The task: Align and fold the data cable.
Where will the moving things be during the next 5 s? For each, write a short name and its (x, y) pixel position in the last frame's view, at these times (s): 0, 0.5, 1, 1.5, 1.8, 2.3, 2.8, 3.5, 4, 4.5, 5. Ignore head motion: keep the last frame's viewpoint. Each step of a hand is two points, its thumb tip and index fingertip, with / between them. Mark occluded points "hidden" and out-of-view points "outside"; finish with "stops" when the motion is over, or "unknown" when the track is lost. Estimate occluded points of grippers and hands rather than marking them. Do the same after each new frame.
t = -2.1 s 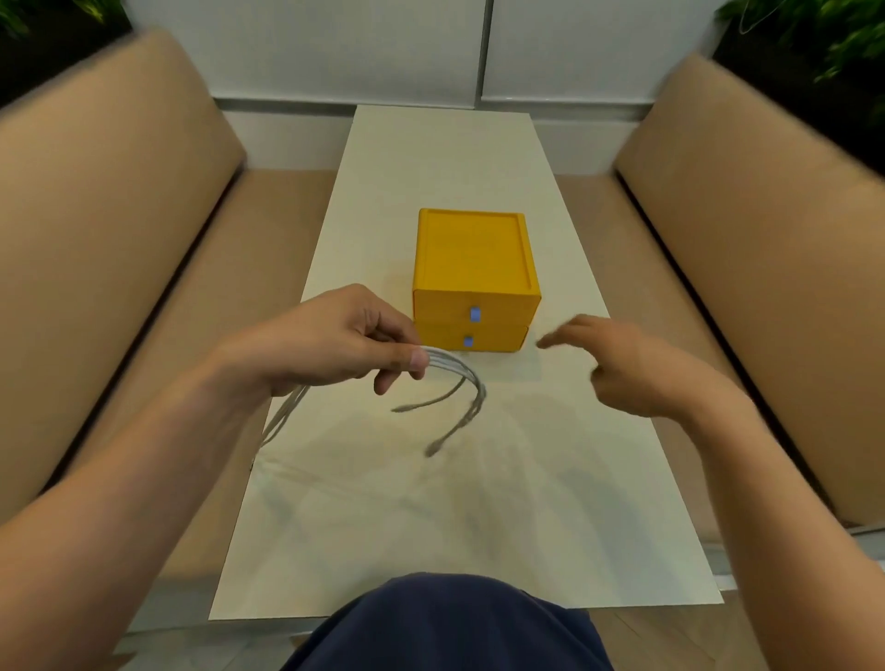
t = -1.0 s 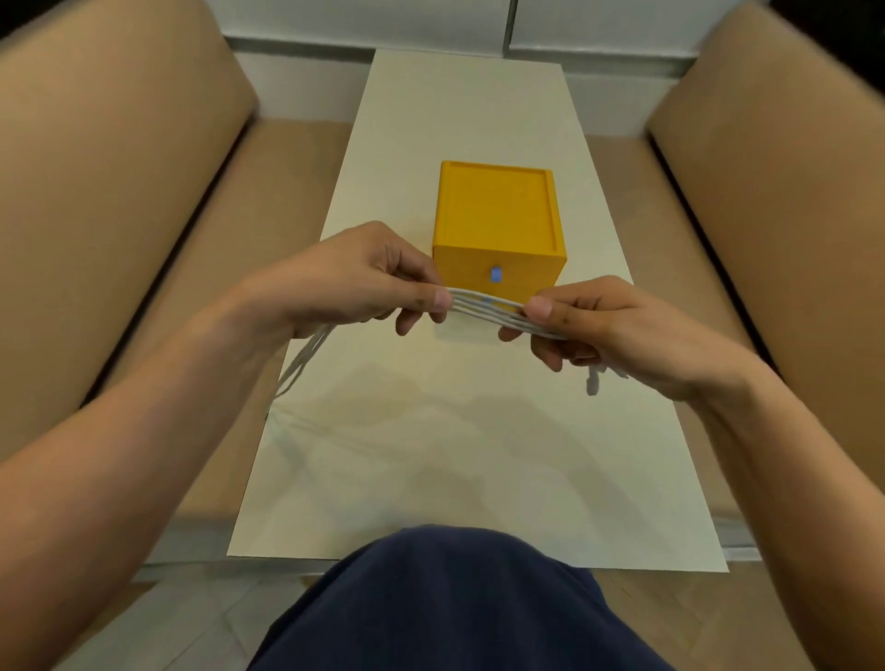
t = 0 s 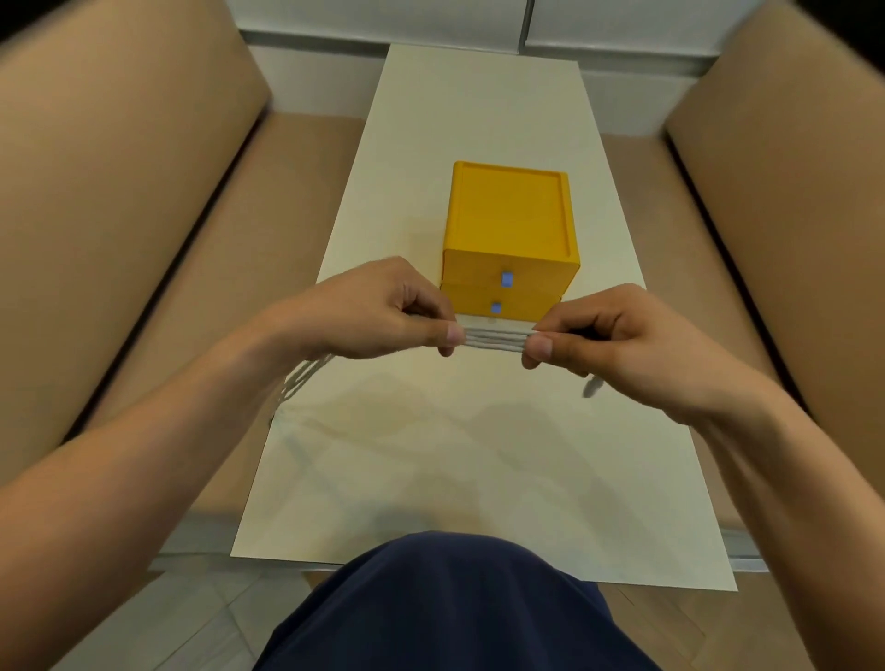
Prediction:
bundle of white data cables: (491, 339) (480, 341) (486, 334) (522, 352) (511, 340) (516, 344) (515, 336) (507, 328) (510, 347) (388, 369) (533, 328)
left hand: (468, 330)/(450, 354) (475, 316)/(462, 335) (463, 342)/(442, 365) (502, 348)/(488, 373) (491, 335)/(473, 363) (496, 333)/(479, 362) (491, 322)/(476, 351) (486, 310)/(470, 341) (484, 333)/(462, 366) (531, 332)/(523, 355) (510, 321)/(502, 353)
right hand: (531, 335)/(528, 359) (502, 349)/(507, 378) (529, 324)/(531, 354) (541, 370)/(532, 371) (539, 352)/(532, 352) (548, 363)/(540, 359) (548, 351)/(533, 363) (539, 332)/(548, 371) (546, 351)/(528, 367) (524, 326)/(536, 356) (567, 339)/(554, 325)

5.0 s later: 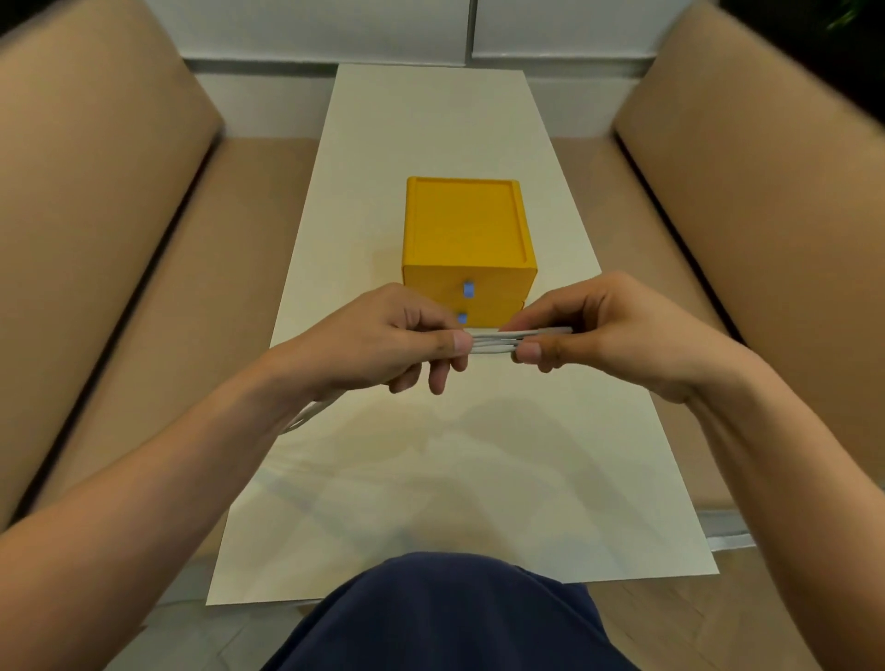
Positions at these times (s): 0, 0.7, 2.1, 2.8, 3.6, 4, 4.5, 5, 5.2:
bundle of white data cables: (487, 340) (480, 349) (492, 362) (499, 391) (495, 363) (493, 357) (475, 348) (489, 335) (479, 328)
left hand: (464, 336)/(460, 368) (456, 340)/(452, 370) (478, 360)/(470, 390) (479, 386)/(479, 416) (473, 362)/(466, 392) (479, 359)/(463, 383) (464, 352)/(437, 375) (475, 337)/(459, 364) (482, 334)/(457, 364)
right hand: (520, 348)/(507, 335) (511, 357)/(506, 345) (510, 362)/(500, 344) (529, 391)/(507, 367) (535, 363)/(517, 326) (536, 358)/(520, 304) (534, 356)/(529, 310) (485, 349)/(478, 292) (483, 324)/(504, 354)

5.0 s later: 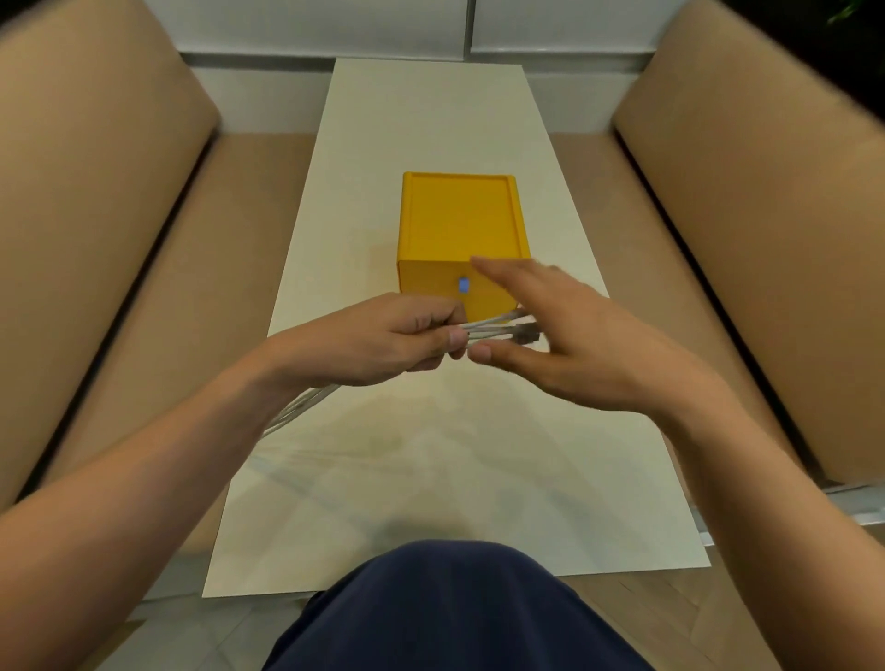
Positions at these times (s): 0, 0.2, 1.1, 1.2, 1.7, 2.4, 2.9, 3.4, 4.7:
bundle of white data cables: (481, 329) (470, 322) (539, 329) (541, 328) (519, 347) (531, 338) (555, 336) (566, 343) (552, 322)
left hand: (467, 331)/(451, 358) (473, 328)/(448, 358) (497, 350)/(480, 388) (498, 342)/(481, 382) (510, 341)/(495, 385) (511, 328)/(505, 357) (536, 352)/(536, 366) (544, 360)/(546, 370) (526, 327)/(525, 356)
right hand: (476, 343)/(471, 286) (474, 318)/(495, 348) (603, 294)/(614, 322) (595, 302)/(616, 333) (530, 352)/(532, 369) (547, 323)/(563, 365) (590, 309)/(607, 345) (606, 305)/(623, 340) (590, 317)/(598, 348)

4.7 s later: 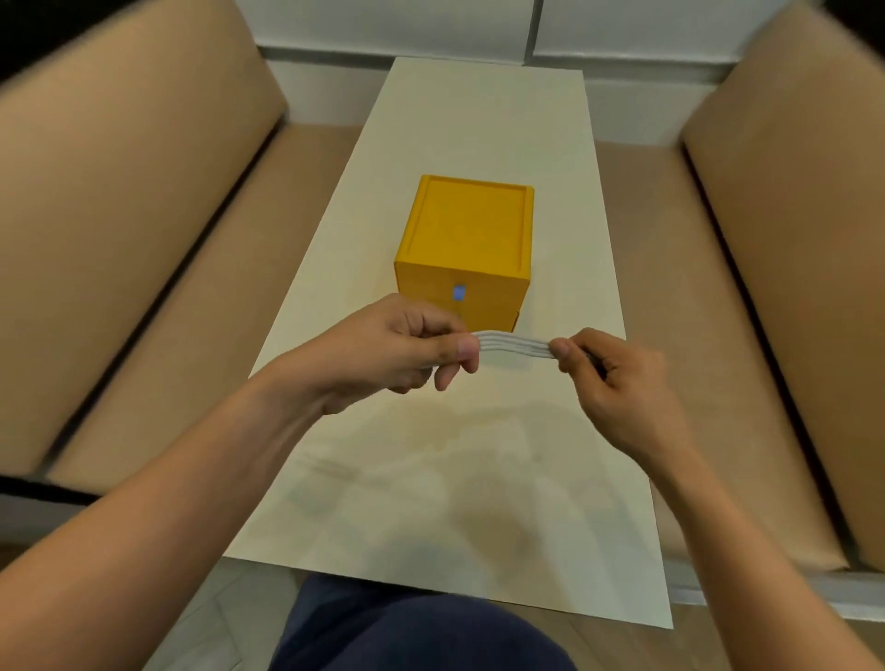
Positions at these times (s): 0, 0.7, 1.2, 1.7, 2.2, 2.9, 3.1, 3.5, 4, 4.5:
bundle of white data cables: (509, 343) (487, 366) (487, 343) (489, 330) (508, 341) (498, 348) (492, 345) (489, 335) (500, 336) (490, 334)
left hand: (471, 344)/(468, 373) (502, 371)/(470, 389) (482, 357)/(471, 368) (472, 340)/(466, 365) (485, 347)/(478, 376) (506, 358)/(489, 376) (488, 359)/(486, 362) (460, 338)/(456, 361) (472, 344)/(454, 367) (478, 328)/(463, 355)
right hand: (556, 343)/(564, 376) (485, 363)/(482, 380) (510, 330)/(520, 355) (511, 318)/(521, 343) (539, 328)/(535, 349) (506, 347)/(512, 375) (519, 331)/(524, 357) (527, 325)/(530, 346) (536, 316)/(536, 340) (502, 335)/(490, 298)

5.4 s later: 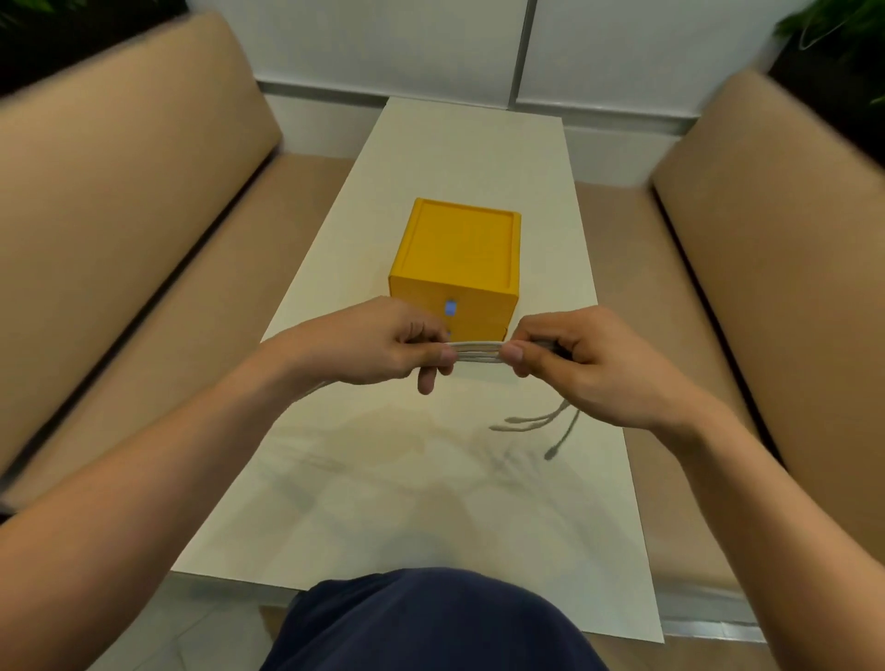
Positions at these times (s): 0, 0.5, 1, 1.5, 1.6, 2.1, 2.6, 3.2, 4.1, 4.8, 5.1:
bundle of white data cables: (477, 351) (501, 360) (488, 355) (476, 345) (478, 348) (481, 341) (481, 344) (496, 339) (474, 357) (474, 341) (467, 376)
left hand: (453, 350)/(445, 374) (466, 356)/(451, 384) (485, 348)/(469, 373) (477, 363)/(464, 364) (479, 370)/(456, 373) (462, 344)/(443, 364) (458, 346)/(436, 371) (464, 339)/(447, 366) (457, 364)/(464, 368) (430, 341)/(427, 364) (431, 359)/(426, 376)
right hand: (510, 344)/(528, 375) (538, 359)/(541, 384) (492, 353)/(492, 373) (505, 337)/(510, 352) (505, 336)/(508, 349) (510, 337)/(527, 360) (507, 334)/(537, 363) (530, 334)/(535, 355) (494, 358)/(497, 369) (518, 345)/(529, 364) (506, 389)/(514, 408)

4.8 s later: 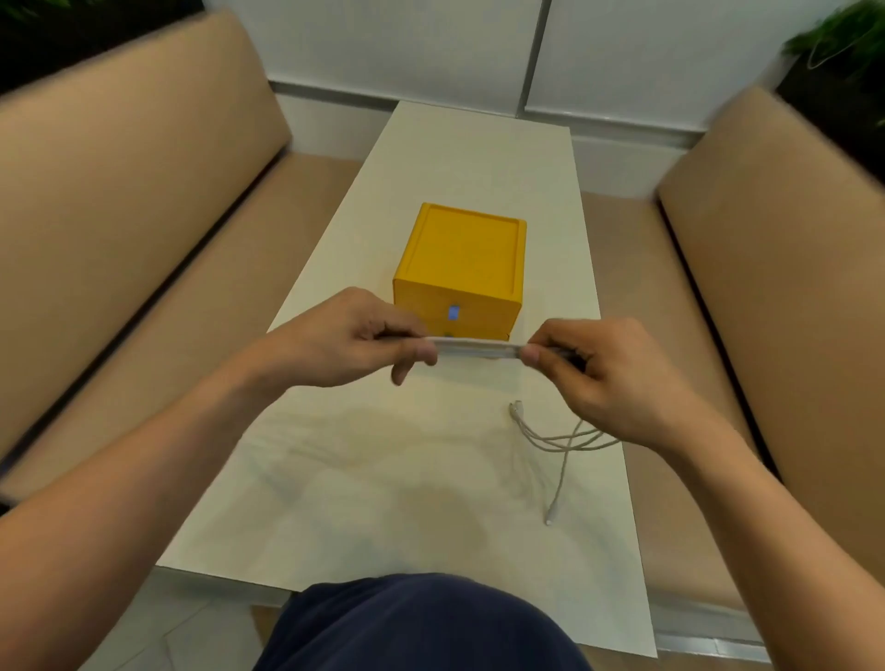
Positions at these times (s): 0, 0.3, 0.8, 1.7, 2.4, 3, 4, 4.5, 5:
bundle of white data cables: (477, 347) (469, 381) (481, 362) (473, 341) (472, 360) (485, 358) (470, 354) (471, 367) (474, 342)
left hand: (434, 345)/(429, 368) (434, 363)/(428, 380) (446, 348)/(433, 369) (467, 350)/(453, 363) (455, 341)/(440, 365) (459, 352)/(447, 377) (453, 371)/(428, 365) (438, 363)/(430, 394) (442, 339)/(419, 358)
right hand: (521, 352)/(531, 372) (507, 396)/(515, 415) (519, 372)/(525, 394) (494, 340)/(490, 358) (494, 371)/(516, 391) (511, 358)/(513, 374) (495, 352)/(498, 362) (511, 353)/(515, 373) (511, 342)/(522, 365)

